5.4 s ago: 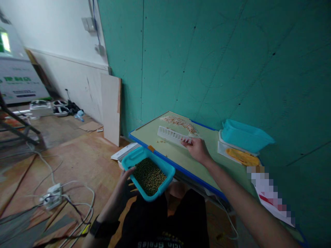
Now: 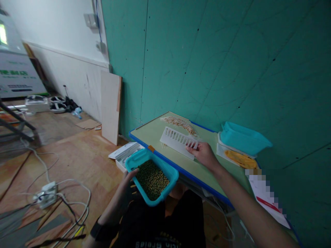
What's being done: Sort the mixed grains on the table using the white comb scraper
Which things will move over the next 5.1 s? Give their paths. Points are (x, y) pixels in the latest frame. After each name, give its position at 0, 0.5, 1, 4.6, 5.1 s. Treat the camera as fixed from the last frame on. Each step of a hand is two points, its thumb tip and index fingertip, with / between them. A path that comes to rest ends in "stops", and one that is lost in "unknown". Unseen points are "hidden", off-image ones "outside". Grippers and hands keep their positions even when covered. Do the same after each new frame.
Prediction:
white comb scraper: (179, 143) (175, 145) (174, 152) (181, 122) (174, 123)
right hand: (186, 147)/(184, 148) (184, 151)/(181, 151) (182, 158)/(179, 160) (185, 127)/(185, 126) (179, 127)/(180, 127)

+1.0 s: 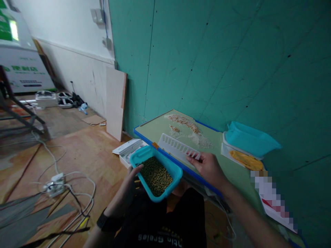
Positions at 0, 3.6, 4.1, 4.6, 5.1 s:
white comb scraper: (179, 149) (185, 121) (178, 121) (175, 127) (176, 137)
turquoise tub of beans: (156, 174) hidden hidden hidden (149, 170)
right hand: (187, 156)/(183, 158) (189, 125)/(190, 125) (184, 125)/(184, 125) (183, 132)/(182, 132) (185, 141)/(181, 139)

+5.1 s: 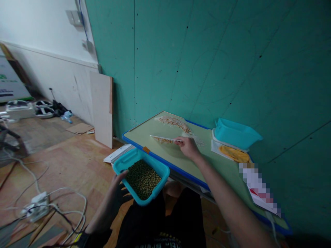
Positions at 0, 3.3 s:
white comb scraper: (167, 139) (183, 157)
right hand: (175, 142)/(171, 140) (194, 163)/(190, 162)

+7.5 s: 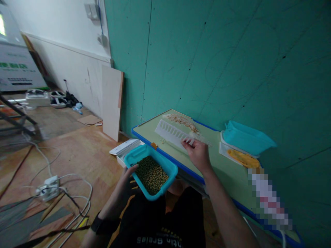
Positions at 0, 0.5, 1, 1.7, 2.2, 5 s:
right hand: (181, 142)/(180, 145) (180, 145)/(179, 148) (180, 142)/(179, 145) (181, 134)/(182, 136) (181, 135)/(182, 136) (174, 138)/(177, 139)

